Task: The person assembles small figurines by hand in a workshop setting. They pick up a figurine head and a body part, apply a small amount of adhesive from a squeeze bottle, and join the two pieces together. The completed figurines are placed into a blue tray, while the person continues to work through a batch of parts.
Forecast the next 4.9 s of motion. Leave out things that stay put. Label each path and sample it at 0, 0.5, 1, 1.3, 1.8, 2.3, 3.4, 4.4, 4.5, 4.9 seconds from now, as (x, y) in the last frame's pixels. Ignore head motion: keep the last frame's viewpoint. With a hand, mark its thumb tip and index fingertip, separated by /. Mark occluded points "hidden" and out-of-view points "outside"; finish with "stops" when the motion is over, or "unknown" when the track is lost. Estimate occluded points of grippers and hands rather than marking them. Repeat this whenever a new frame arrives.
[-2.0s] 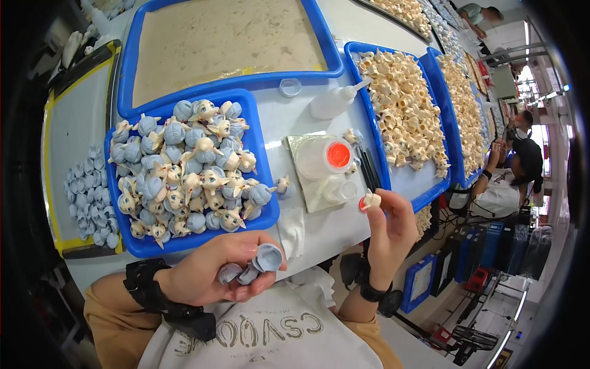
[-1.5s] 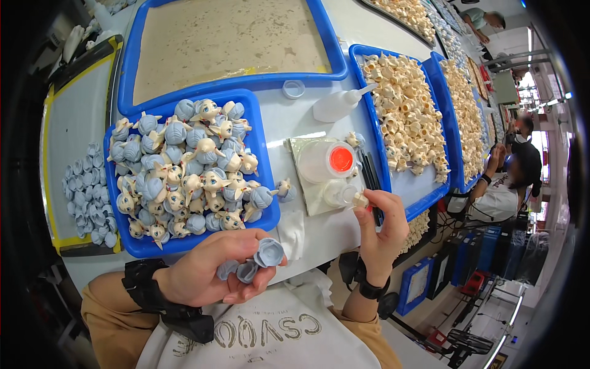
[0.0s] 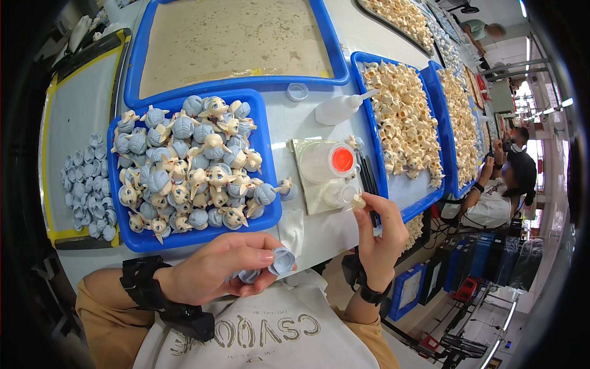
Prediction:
cream figurine head: (358, 202) (314, 270) (303, 275) (302, 278) (222, 257) (153, 228) hidden hidden hidden hidden
bunch of light blue hair pieces: (269, 266) (291, 257) (284, 265) (280, 268) (254, 293) (141, 236) (162, 240) (257, 214) (254, 220) (245, 211)
cream figurine head: hidden hidden hidden hidden hidden hidden (403, 230) (356, 202) (356, 201) (351, 201)
left hand: (269, 254)/(288, 268) (278, 256)/(292, 257) (289, 274)/(297, 273) (288, 277)/(297, 273) (284, 313)/(293, 299) (158, 237)/(154, 218) (161, 245)/(181, 209) (253, 223)/(271, 190) (247, 225)/(271, 195) (235, 217)/(259, 189)
right hand: (358, 210)/(368, 198) (302, 281)/(321, 259) (295, 288)/(308, 261) (296, 291)/(306, 268) (271, 323)/(283, 287) (420, 195)/(427, 181) (402, 237)/(411, 222) (349, 210)/(363, 193) (348, 210)/(361, 193) (343, 210)/(356, 193)

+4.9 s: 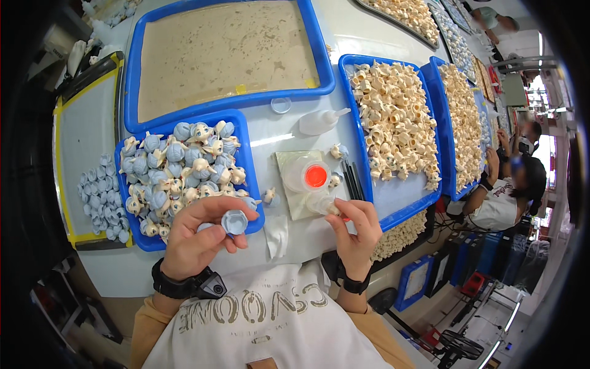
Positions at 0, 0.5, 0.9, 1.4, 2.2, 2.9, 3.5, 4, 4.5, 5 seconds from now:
bunch of light blue hair pieces: (228, 223) (227, 224) (231, 230) (233, 231) (245, 235) (240, 243) (242, 258) (113, 219) (268, 263) (280, 262)
cream figurine head: (334, 208) (328, 205) (337, 211) (336, 218) (334, 232) (274, 251) hidden hidden hidden hidden
left hand: (219, 229)/(241, 203) (219, 224)/(239, 203) (228, 238)/(246, 208) (234, 243)/(246, 215) (249, 251)/(261, 220) (265, 259)/(268, 231) (274, 272)/(283, 229) (135, 210)/(113, 176) (278, 276)/(292, 263) (279, 274)/(296, 255)

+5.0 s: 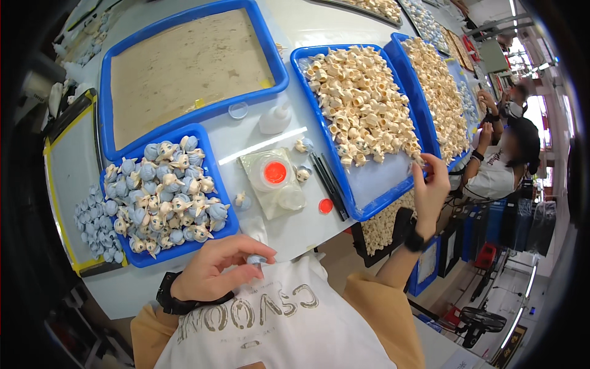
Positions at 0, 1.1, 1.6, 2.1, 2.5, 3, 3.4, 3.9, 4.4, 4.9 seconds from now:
bunch of light blue hair pieces: (255, 262) (263, 263) (263, 266) (267, 271) (265, 266) (259, 252) (254, 251) (258, 257) (266, 244) hidden
cream figurine head: (418, 163) (316, 203) (310, 203) (301, 201) (311, 203) (309, 221) (265, 251) (267, 257) (269, 248) hidden
left hand: (256, 274)/(271, 254) (260, 281)/(266, 251) (260, 283)/(264, 255) (262, 287)/(265, 259) (262, 282)/(264, 254) (255, 269)/(256, 239) (251, 267)/(252, 235) (258, 272)/(252, 231) (274, 261)/(269, 225) (136, 228)/(115, 195)
right hand: (415, 169)/(422, 160) (316, 212)/(321, 196) (313, 213)/(316, 195) (308, 211)/(304, 193) (313, 211)/(318, 196) (306, 230)/(313, 212) (268, 264)/(268, 243) (268, 270)/(264, 248) (274, 258)/(278, 234) (413, 158)/(420, 140)

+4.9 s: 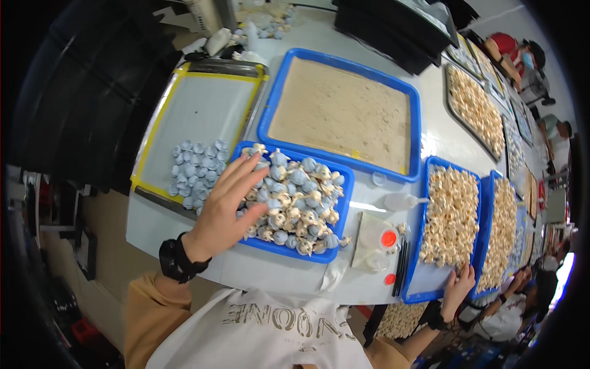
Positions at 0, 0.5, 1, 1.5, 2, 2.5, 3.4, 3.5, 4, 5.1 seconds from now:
bunch of light blue hair pieces: hidden hidden (180, 191) (184, 188) (168, 174) (160, 199) (312, 278) (312, 278) (304, 270) (304, 274)
cream figurine head: hidden hidden hidden hidden (456, 282) (460, 294) (360, 292) (360, 295) (352, 289) (333, 297)
left hand: (254, 208)/(260, 172) (185, 191)/(185, 148) (186, 207)/(182, 172) (192, 197)/(183, 174) (177, 167)/(180, 168) (155, 171)/(177, 177) (330, 277)/(329, 289) (330, 276)/(328, 289) (313, 273)/(324, 272) (307, 288)/(321, 282)
right hand: (457, 275)/(469, 263) (451, 282)/(463, 271) (446, 282)/(459, 275) (444, 282)/(457, 273) (447, 281)/(462, 274) (449, 295)/(463, 288) (347, 316)/(359, 297) (348, 317)/(360, 299) (341, 305)/(352, 295) (329, 305)/(344, 290)

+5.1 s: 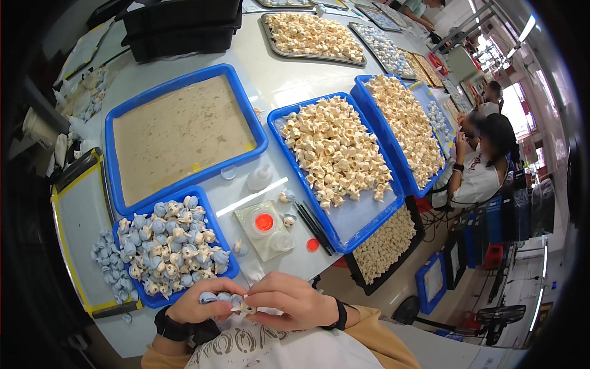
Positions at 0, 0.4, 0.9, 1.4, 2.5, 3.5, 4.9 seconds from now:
bunch of light blue hair pieces: (221, 299) (224, 288) (223, 284) (221, 292) (225, 292) (226, 286) (168, 292)
cream figurine head: (246, 307) (289, 277) (303, 243) (298, 242) (286, 239) (255, 296) hidden
left hand: (232, 308)/(242, 294) (232, 303)/(246, 273) (226, 288)/(242, 275) (232, 301)/(242, 275) (227, 300)/(247, 288) (235, 297)/(242, 279) (175, 292)/(181, 259)
right hand: (253, 313)/(244, 299) (288, 286)/(286, 264) (304, 250)/(307, 236) (299, 249)/(302, 234) (291, 248)/(288, 233) (257, 306)/(253, 286) (371, 201)/(378, 191)

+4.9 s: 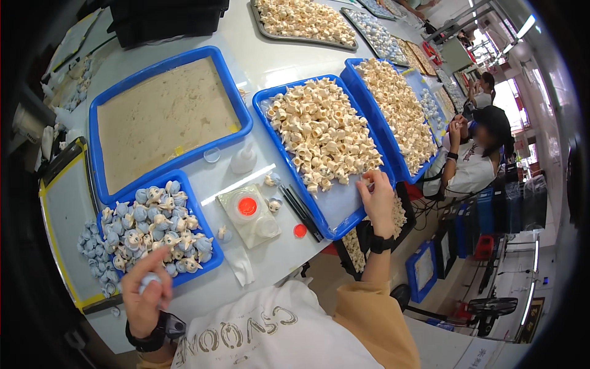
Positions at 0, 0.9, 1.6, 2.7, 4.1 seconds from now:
bunch of light blue hair pieces: (149, 283) (223, 301) (218, 286) (222, 270) (218, 274)
cream figurine head: (368, 182) (230, 284) (240, 282) (285, 225) (287, 227)
left hand: (156, 284)/(162, 248) (221, 283)/(250, 290) (237, 289)/(239, 272) (216, 270)/(236, 252) (232, 282)/(236, 259)
right hand: (361, 186)/(368, 176) (240, 292)/(231, 277) (238, 296)/(237, 266) (285, 234)/(285, 219) (287, 235)/(288, 221)

